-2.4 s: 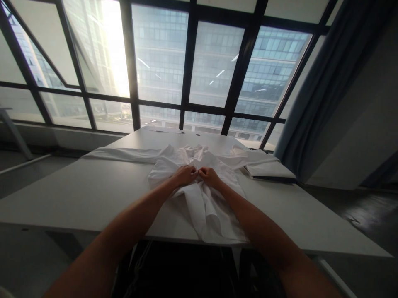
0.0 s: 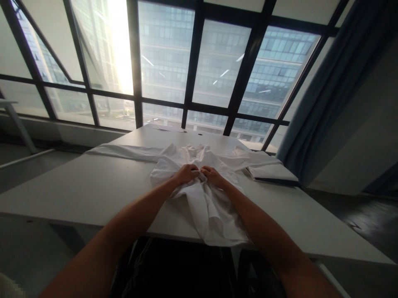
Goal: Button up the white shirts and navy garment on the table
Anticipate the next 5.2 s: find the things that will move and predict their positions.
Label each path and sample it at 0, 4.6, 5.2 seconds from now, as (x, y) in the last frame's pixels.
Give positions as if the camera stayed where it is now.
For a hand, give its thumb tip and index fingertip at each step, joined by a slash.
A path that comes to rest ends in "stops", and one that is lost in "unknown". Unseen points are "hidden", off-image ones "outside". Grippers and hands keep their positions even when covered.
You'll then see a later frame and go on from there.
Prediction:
white button-up shirt: (199, 184) (147, 154) (140, 156)
white button-up shirt: (272, 170) (272, 170) (274, 158)
left hand: (198, 172)/(199, 171) (175, 165)/(174, 160) (182, 162)/(181, 160)
right hand: (200, 170)/(201, 174) (219, 160)/(219, 157) (263, 161)/(262, 160)

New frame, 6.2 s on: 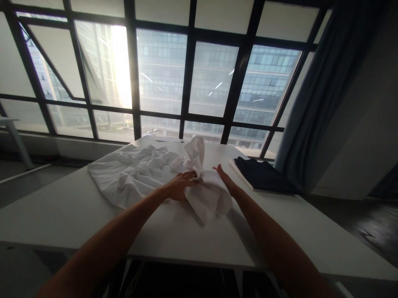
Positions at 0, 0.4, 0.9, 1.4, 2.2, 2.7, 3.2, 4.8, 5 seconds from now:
white button-up shirt: (204, 186) (203, 204) (206, 226) (204, 224) (201, 224) (209, 215) (211, 214) (203, 217) (194, 225)
left hand: (188, 200)/(199, 183) (184, 175)/(183, 169) (178, 177)/(187, 169) (173, 171)/(184, 160) (182, 177)/(185, 174) (170, 189)/(170, 191) (186, 177)/(184, 172) (164, 211)/(168, 205) (181, 179)/(181, 181)
right hand: (211, 169)/(209, 169) (213, 178)/(213, 178) (206, 179)/(212, 176) (214, 169)/(219, 166) (200, 184)/(200, 179) (231, 172)/(231, 175) (210, 185)/(207, 178) (212, 192)/(216, 190) (196, 179)/(202, 179)

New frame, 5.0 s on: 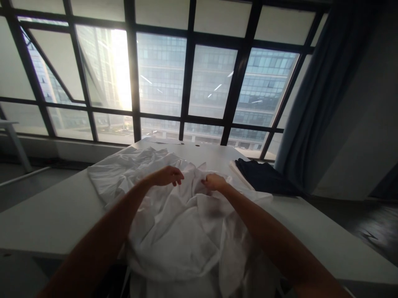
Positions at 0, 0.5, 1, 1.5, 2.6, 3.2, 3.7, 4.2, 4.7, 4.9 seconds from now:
white button-up shirt: (196, 228) (192, 228) (193, 233) stops
left hand: (182, 181)/(181, 183) (191, 178)/(187, 181) (192, 181)/(189, 185) (194, 181)/(191, 184) (194, 186)/(191, 187) stops
right hand: (197, 180)/(203, 180) (196, 180)/(196, 183) (197, 181)/(198, 186) stops

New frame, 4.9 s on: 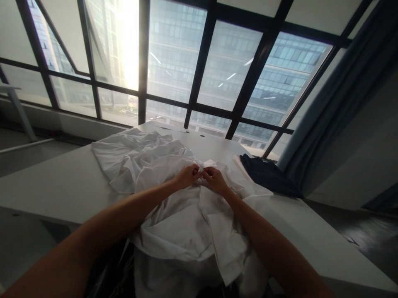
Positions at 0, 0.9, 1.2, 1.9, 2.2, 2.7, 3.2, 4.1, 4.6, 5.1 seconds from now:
white button-up shirt: (194, 221) (194, 221) (195, 221) (194, 220) (193, 221) (194, 219) (194, 216) (200, 214) stops
left hand: (200, 173)/(198, 175) (200, 175)/(197, 176) (201, 172)/(202, 170) (199, 169)/(201, 170) (203, 172)/(206, 174) (187, 156)/(187, 156) (189, 147)/(188, 145) (198, 182)/(196, 183) (198, 182)/(199, 182) (202, 180)/(199, 184)
right hand: (201, 172)/(203, 176) (204, 173)/(203, 177) (203, 173)/(204, 177) (203, 169)/(202, 170) (205, 173)/(205, 175) (217, 161)/(220, 165) (199, 182)/(203, 187) (206, 181)/(206, 183) (204, 182)/(205, 186) (204, 179)/(206, 181)

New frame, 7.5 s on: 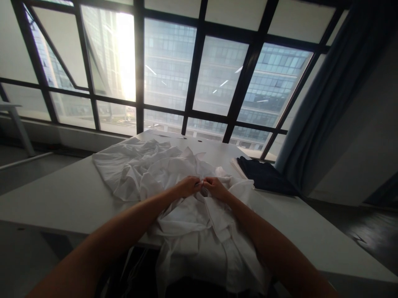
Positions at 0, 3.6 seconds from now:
left hand: (202, 185)/(197, 190) (197, 178)/(192, 175)
right hand: (202, 183)/(206, 186) (209, 154)/(210, 162)

